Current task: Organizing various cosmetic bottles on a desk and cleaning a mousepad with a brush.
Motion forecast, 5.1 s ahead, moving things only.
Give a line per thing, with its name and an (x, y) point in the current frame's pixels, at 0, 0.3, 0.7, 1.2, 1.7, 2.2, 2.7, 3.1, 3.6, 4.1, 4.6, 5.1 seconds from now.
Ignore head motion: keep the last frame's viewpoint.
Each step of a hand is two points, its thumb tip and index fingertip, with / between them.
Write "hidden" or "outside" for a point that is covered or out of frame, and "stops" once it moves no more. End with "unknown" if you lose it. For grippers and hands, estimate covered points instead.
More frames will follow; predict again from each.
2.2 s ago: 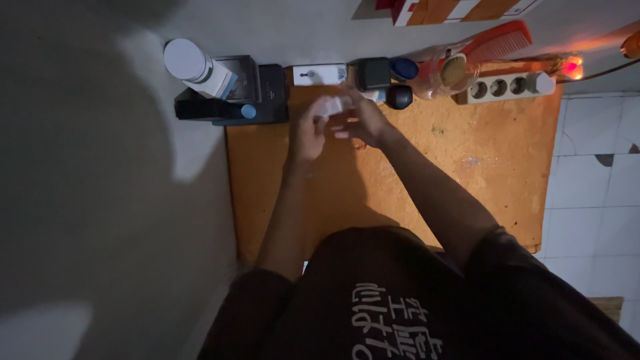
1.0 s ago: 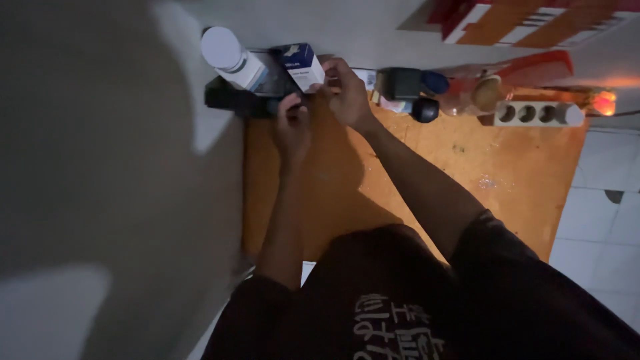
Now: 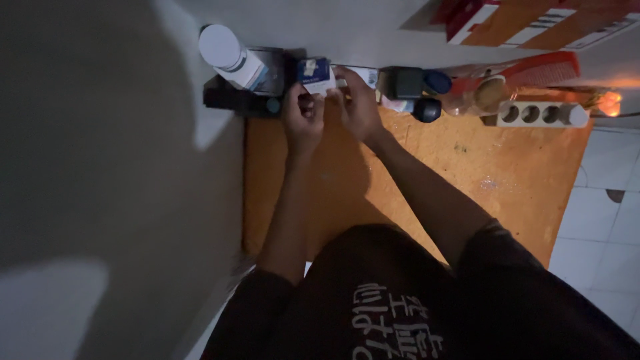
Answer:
blue and white carton: (316, 75) (294, 67) (287, 64) (293, 62) stops
flat black box with white lettering: (234, 97) (234, 97) (234, 97) (234, 97) (233, 119) (317, 161) (408, 175) (415, 166) (405, 155) stops
round white jar: (219, 46) (219, 46) (219, 46) (219, 46) (219, 46) (219, 46) (219, 46) (219, 46) (219, 46) (219, 46) (220, 53) (286, 117)
left hand: (322, 97)/(310, 83) (301, 98)/(294, 85) (300, 102)/(290, 84) (272, 107)/(232, 120) (257, 158)/(221, 144) (312, 166)/(304, 154) (385, 172)/(376, 169) (381, 159)/(368, 151) (346, 140)/(340, 128) (262, 115)/(231, 93) (255, 108)/(243, 85) (249, 80)/(248, 81)
right hand: (334, 89)/(335, 70) (312, 73)/(310, 58) (298, 83)/(300, 58) (299, 111)/(300, 99) (236, 130)/(234, 100) (352, 162)/(352, 157) (438, 180)/(429, 175) (438, 165)/(426, 165) (420, 160)/(417, 158) (282, 121)/(287, 98) (204, 91)/(214, 49) (266, 139)/(284, 108)

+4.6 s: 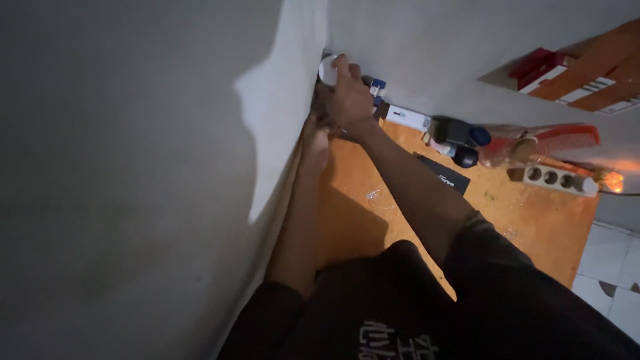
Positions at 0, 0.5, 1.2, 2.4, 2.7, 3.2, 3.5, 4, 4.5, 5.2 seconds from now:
round white jar: (331, 70) (365, 129) (458, 185) (428, 159) (417, 162) (434, 159) (437, 159) (435, 159) (421, 143) (420, 137)
small square white box: (339, 90) (337, 90) (371, 159) (401, 141) (401, 141) (401, 141) (401, 141) (395, 142) (395, 140) (391, 132)
left hand: (330, 123)/(325, 103) (337, 98)/(333, 99) (360, 163)/(358, 160) (429, 161)/(425, 146) (403, 148)/(419, 158) (444, 168)/(426, 143) (454, 178)/(434, 141) (418, 174)/(405, 143) (394, 153)/(393, 150) (383, 147)/(376, 140)
right hand: (320, 90)/(337, 63) (355, 138)/(374, 118) (478, 192)/(455, 183) (452, 159)/(449, 161) (440, 169)/(438, 155) (462, 161)/(446, 149) (468, 159)/(451, 146) (422, 165)/(447, 148) (418, 152)/(430, 127) (419, 146)/(435, 131)

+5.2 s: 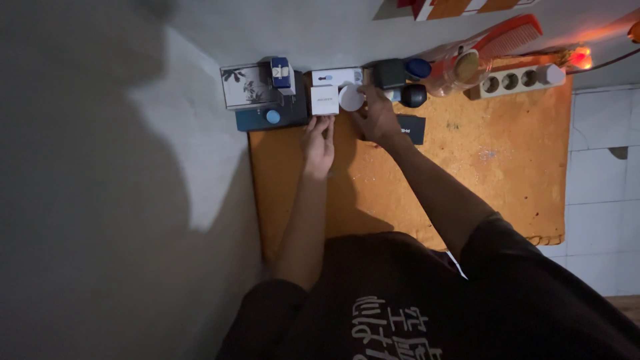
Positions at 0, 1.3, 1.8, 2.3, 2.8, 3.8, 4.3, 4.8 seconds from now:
blue and white carton: (283, 75) (283, 75) (283, 75) (283, 75) (283, 75) (283, 75) (283, 75) (308, 87)
flat black box with white lettering: (408, 129) (408, 129) (408, 129) (408, 129) (404, 126) (383, 117) stops
small bottle with blue cap: (272, 117) (277, 116) (355, 135) (455, 139) (441, 131) (443, 124) stops
left hand: (323, 120)/(316, 113) (288, 112)/(275, 111) (345, 134)/(349, 141) (390, 143)/(384, 135) (373, 135)/(354, 119) (322, 135)/(314, 127) (279, 121)/(269, 109) (289, 117)/(279, 100)
right hand: (350, 110)/(359, 87) (315, 135)/(305, 124) (352, 144)/(352, 123) (448, 137)/(456, 128) (433, 129)/(441, 125) (421, 125)/(425, 111) (296, 121)/(285, 85) (298, 105)/(303, 81)

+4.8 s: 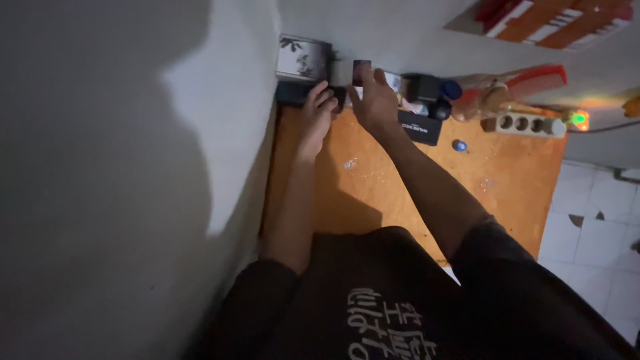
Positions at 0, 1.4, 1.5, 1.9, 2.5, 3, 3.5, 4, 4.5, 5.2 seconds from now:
blue and white carton: (361, 76) (429, 84) (427, 80) (392, 60) (372, 60) (374, 59) (357, 61) stops
left hand: (333, 100)/(325, 83) (387, 109)/(369, 58) (384, 108)/(369, 56) (369, 105)/(360, 61) (361, 103)/(356, 78) (362, 106)/(355, 80) (355, 104)/(357, 84) (354, 105)/(359, 81) (347, 103)/(356, 87) (349, 99)/(358, 85)
right hand: (350, 88)/(362, 67) (433, 93)/(447, 80) (432, 86)/(444, 78) (403, 72)/(414, 53) (371, 57)/(390, 46) (372, 62)/(391, 42) (365, 75)/(377, 52) (355, 75)/(371, 53) (400, 83)/(395, 75) (397, 85)/(393, 72)

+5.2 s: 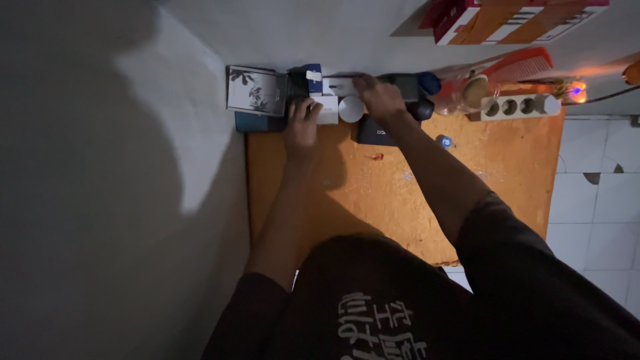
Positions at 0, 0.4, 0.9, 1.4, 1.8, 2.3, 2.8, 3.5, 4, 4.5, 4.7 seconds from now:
flat black box with white lettering: (380, 131) (380, 131) (396, 134) (395, 133) (399, 134) (412, 133) (432, 153) hidden hidden hidden hidden
left hand: (312, 121)/(319, 105) (322, 126)/(322, 104) (366, 139)/(370, 119) (362, 146)/(372, 129) (371, 146)/(373, 129) (386, 155)/(396, 137) (514, 236)/(527, 223) outside outside outside outside
right hand: (364, 93)/(358, 80) (356, 120)/(371, 98) (398, 161)/(410, 114) (395, 150)/(401, 114) (413, 161)/(422, 138) (430, 220)/(439, 204) (564, 281)/(567, 272) outside outside outside outside

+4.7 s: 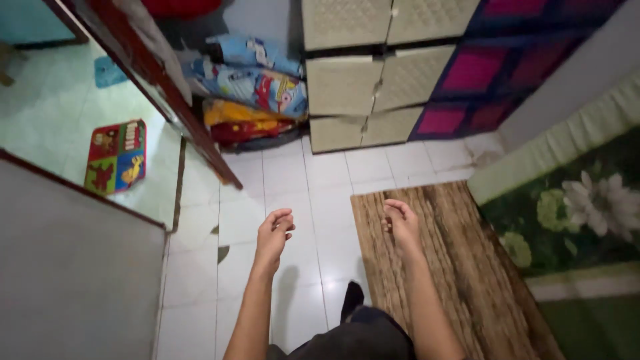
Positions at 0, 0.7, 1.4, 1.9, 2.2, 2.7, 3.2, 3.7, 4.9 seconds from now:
black mousepad: hidden outside outside outside outside outside outside outside (201, 247)
left hand: (289, 219)/(290, 213) (298, 115)/(300, 113) outside outside outside outside outside outside (192, 254)/(139, 307)
right hand: (387, 207)/(387, 203) (377, 88)/(379, 84) outside outside outside outside outside outside (168, 252)/(164, 256)

